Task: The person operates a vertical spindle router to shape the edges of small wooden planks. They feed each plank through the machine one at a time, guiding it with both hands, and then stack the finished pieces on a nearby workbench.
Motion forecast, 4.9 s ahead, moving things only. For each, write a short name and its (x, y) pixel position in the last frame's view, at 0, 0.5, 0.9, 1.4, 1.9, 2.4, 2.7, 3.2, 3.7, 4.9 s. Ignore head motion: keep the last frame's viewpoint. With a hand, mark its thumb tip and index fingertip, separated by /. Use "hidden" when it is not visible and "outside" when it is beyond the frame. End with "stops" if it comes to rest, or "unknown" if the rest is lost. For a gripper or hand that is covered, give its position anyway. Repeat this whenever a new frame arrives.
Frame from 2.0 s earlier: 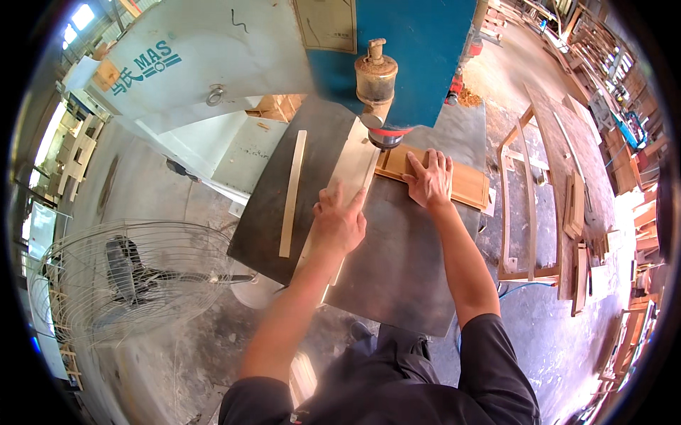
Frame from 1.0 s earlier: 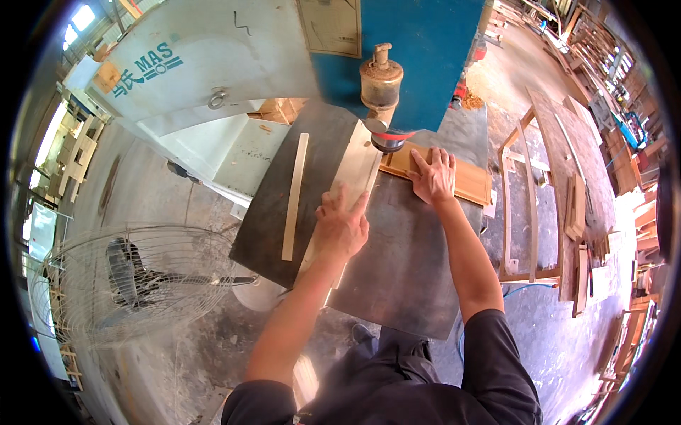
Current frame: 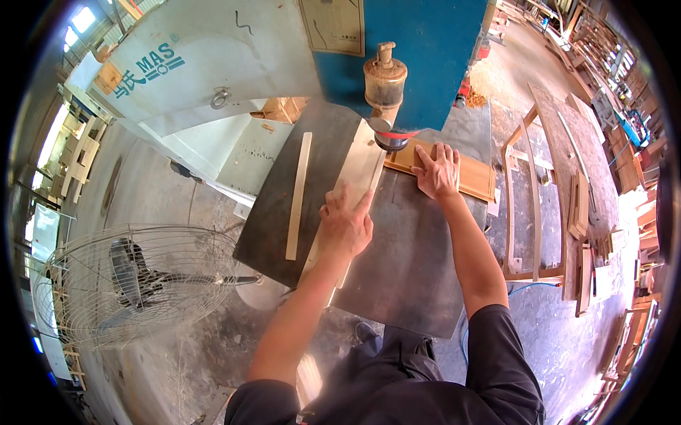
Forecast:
small wooden plank: (442, 170) (442, 169) (442, 168) (442, 166) (441, 166) (447, 158) (457, 198) (483, 247) (572, 241) (585, 210)
small wooden plank: (584, 279) (584, 279) (584, 279) (584, 279) (584, 279) (584, 279) (584, 279) (584, 279) (584, 279) (564, 312)
left hand: (363, 217)/(369, 191) (364, 217)/(368, 191) (364, 217)/(368, 191) (364, 217)/(368, 191) (364, 217)/(369, 192) (364, 218)/(368, 193) (363, 217)/(367, 190) (351, 208)/(357, 186) (321, 215)/(323, 193) (344, 217)/(347, 194)
right hand: (416, 170)/(418, 147) (416, 168)/(418, 146) (416, 168)/(418, 145) (416, 167)/(418, 144) (417, 166)/(419, 144) (422, 157)/(422, 136) (438, 202)/(438, 176) (462, 253)/(470, 225) (567, 235)/(573, 234) (559, 310)/(563, 298)

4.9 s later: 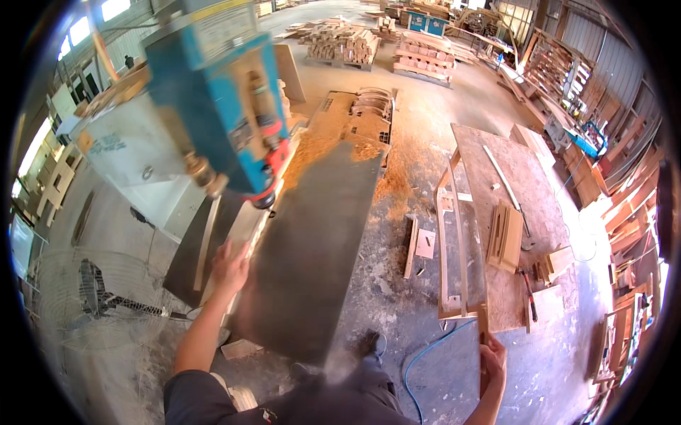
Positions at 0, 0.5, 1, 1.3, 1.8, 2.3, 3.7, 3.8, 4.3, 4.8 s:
small wooden plank: (484, 345) (278, 407) (180, 399) (310, 294) (310, 257) (313, 250) (317, 237) stops
right hand: (480, 343)/(487, 331) outside/(315, 404) outside/(213, 408) (318, 305)/(307, 289) (304, 267)/(296, 244) (295, 254)/(290, 233) (301, 239)/(295, 218) stops

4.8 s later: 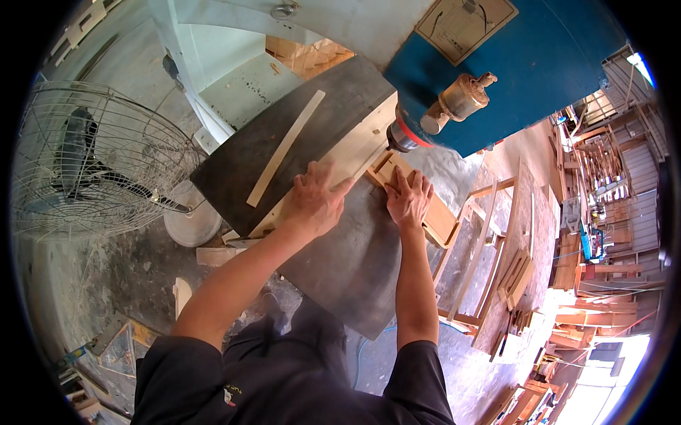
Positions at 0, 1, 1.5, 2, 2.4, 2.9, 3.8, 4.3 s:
small wooden plank: (413, 199) (416, 195) (417, 194) (421, 192) (422, 191) stops
right hand: (388, 188)/(398, 167) (392, 183)/(402, 162) (394, 181)/(403, 161) (396, 179)/(405, 159) (398, 176)/(406, 156) stops

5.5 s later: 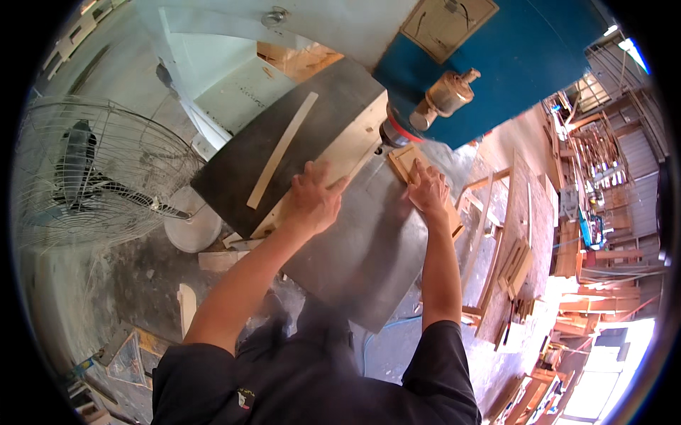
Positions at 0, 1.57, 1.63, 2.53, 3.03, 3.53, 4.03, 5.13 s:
small wooden plank: (427, 191) (397, 212) (399, 211) (408, 198) (409, 198) (411, 196) (413, 192) (418, 188)
right hand: (410, 184)/(420, 163) (370, 203)/(382, 181) (370, 200)/(383, 178) (380, 185)/(396, 165) (382, 183)/(397, 163) (384, 181)/(398, 161) (387, 178)/(399, 159) (391, 172)/(404, 153)

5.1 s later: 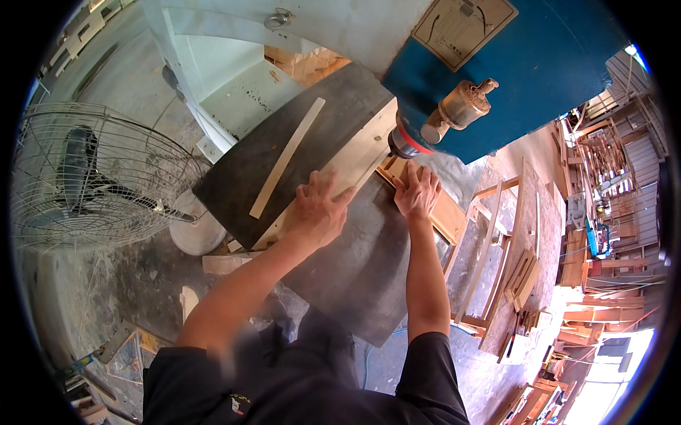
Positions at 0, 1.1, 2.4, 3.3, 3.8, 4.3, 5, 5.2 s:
small wooden plank: (424, 198) (425, 196) (428, 194) (430, 191) (428, 196) (412, 241) (390, 296) (387, 290)
long narrow wooden stick: (356, 188) (356, 188) (356, 188) (356, 188) (356, 188) (356, 188) (356, 188) (324, 214)
left hand: (341, 208)/(351, 187) (341, 209)/(351, 188) (341, 209)/(352, 187) (341, 210)/(352, 188) (340, 209)/(351, 188) (326, 220)/(337, 199) (289, 253)/(299, 236) (265, 264)/(282, 240)
right hand: (396, 181)/(410, 162) (400, 177)/(413, 159) (402, 174)/(415, 156) (404, 172)/(417, 155) (404, 178)/(416, 160) (385, 230)/(402, 206) (365, 291)/(380, 266) (370, 299)/(381, 268)

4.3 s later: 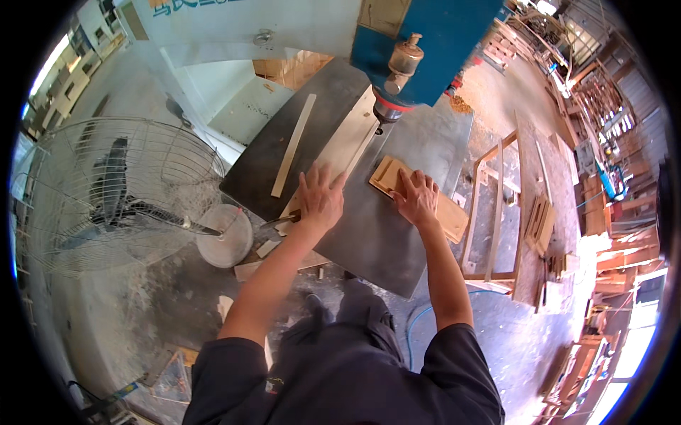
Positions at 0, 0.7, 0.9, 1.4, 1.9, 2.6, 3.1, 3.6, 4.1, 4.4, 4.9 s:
small wooden plank: (419, 199) (410, 252) (406, 247) (402, 257) (429, 281) (455, 255) (457, 224) (426, 238) (445, 244) (451, 194) (499, 205)
long narrow wooden stick: (347, 173) (347, 173) (333, 185) (281, 242) (260, 170) (319, 149) (319, 149) (319, 149) hidden hidden hidden
left hand: (338, 193)/(343, 172) (311, 227)/(317, 209) (291, 242)/(302, 216) (273, 313)/(257, 288) (252, 203)/(242, 181) (434, 233)/(428, 226) (475, 252)/(455, 228) (441, 244)/(420, 218) (451, 240)/(426, 223) (464, 203)/(442, 180) (502, 199)/(495, 191)
right hand: (392, 194)/(402, 169) (386, 251)/(394, 224) (392, 260)/(395, 227) (389, 274)/(404, 240) (419, 298)/(440, 270) (449, 292)/(467, 259) (472, 264)/(484, 227) (471, 89)/(464, 86) (371, 8)/(374, 19) (434, 59)/(433, 67) (544, 257)/(545, 259)

